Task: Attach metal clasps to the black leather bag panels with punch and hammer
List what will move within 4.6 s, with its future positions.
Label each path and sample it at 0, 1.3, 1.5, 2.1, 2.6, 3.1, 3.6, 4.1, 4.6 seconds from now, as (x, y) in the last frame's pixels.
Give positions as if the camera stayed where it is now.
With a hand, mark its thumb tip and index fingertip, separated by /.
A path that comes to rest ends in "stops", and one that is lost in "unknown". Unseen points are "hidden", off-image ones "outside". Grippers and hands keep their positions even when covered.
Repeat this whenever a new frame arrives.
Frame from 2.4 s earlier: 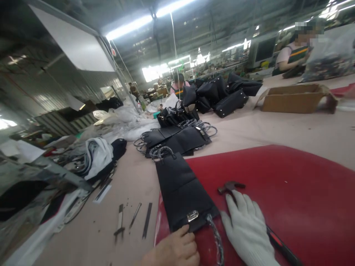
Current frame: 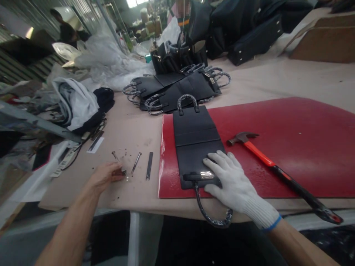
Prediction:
two-pronged metal punch: hidden (170, 168) (171, 167) (171, 166) (173, 171) (177, 174) (177, 175) (178, 171) (182, 168)
right hand: (210, 182)/(205, 161) (208, 181)/(204, 160) (208, 181)/(205, 160) (208, 181)/(204, 160) (210, 181)/(205, 163) (232, 213)/(230, 194) (224, 206)/(225, 199) (221, 207)/(217, 203) (268, 178)/(272, 169)

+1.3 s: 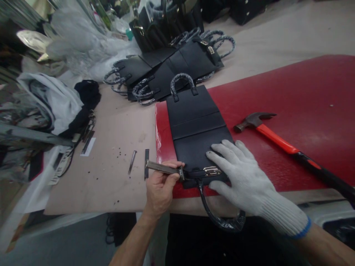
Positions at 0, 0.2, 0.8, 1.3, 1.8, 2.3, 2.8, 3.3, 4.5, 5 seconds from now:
two-pronged metal punch: (165, 169) (167, 168) (167, 167) (169, 172) (175, 176) (175, 178) (176, 173) (180, 168) (191, 166) (187, 167)
left hand: (177, 171)/(177, 168) (178, 171)/(178, 167) (179, 171)/(179, 168) (182, 175)/(183, 172) (185, 177)/(186, 174) (185, 177)/(187, 177) (184, 176)/(187, 173) (186, 176)/(190, 170) (190, 176)/(193, 174) unknown
right hand: (213, 177)/(207, 153) (214, 177)/(208, 154) (214, 177)/(207, 154) (215, 177)/(209, 156) (245, 216)/(241, 193) (235, 207)/(235, 196) (232, 210)/(226, 201) (291, 170)/(294, 156) unknown

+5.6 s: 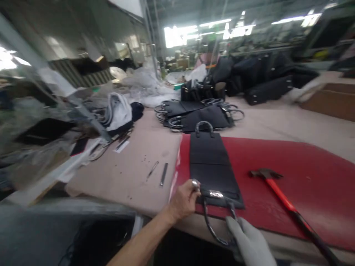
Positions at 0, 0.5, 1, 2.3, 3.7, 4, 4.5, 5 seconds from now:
black leather bag panel with handles and clasp: (212, 167) (213, 173) (216, 176) (211, 165) (208, 169) (207, 169) (205, 169) (205, 167)
two-pronged metal punch: (196, 185) (173, 174) (208, 190) (205, 177) (208, 179) (209, 180) (206, 179) (209, 180)
left hand: (198, 192)/(202, 188) (183, 177)/(183, 178) (220, 201)/(217, 199) (214, 183)/(215, 183) (218, 188)/(218, 187) (218, 192)/(220, 189) stops
right hand: (224, 215)/(230, 231) (223, 227)/(221, 240) (236, 227)/(226, 234) (222, 206)/(217, 206) (219, 211)/(218, 217) (218, 211)/(216, 216) (215, 214)/(213, 218) (215, 208)/(213, 213)

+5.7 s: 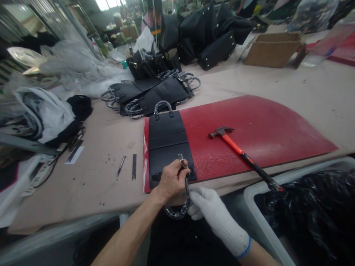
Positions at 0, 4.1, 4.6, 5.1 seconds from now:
two-pronged metal punch: (183, 162) (107, 170) stops

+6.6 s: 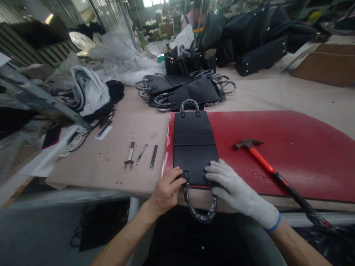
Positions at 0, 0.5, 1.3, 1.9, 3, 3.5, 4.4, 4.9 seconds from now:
flat dark metal punch: (154, 156) (154, 156) (154, 156) (160, 154) (187, 163) (188, 164) (191, 166) (190, 166)
left hand: (177, 183)/(186, 181) (181, 183)/(189, 179) (156, 157)/(152, 160) (165, 155)/(162, 152) (190, 166)/(193, 164) (191, 166)/(193, 165) (192, 170)/(197, 168) (192, 170)/(197, 169)
right hand: (213, 186)/(204, 177) (208, 177)/(203, 167) (206, 175)/(202, 165) (206, 176)/(202, 166) (206, 177)/(202, 166) (207, 177)/(202, 166) (266, 173)/(270, 175) unknown

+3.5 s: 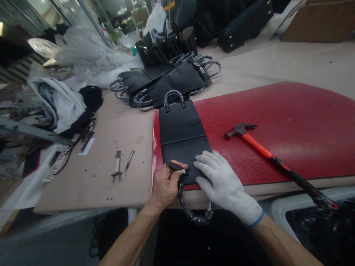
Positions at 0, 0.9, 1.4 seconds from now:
right hand: (201, 176)/(193, 165) (265, 159)/(270, 159) unknown

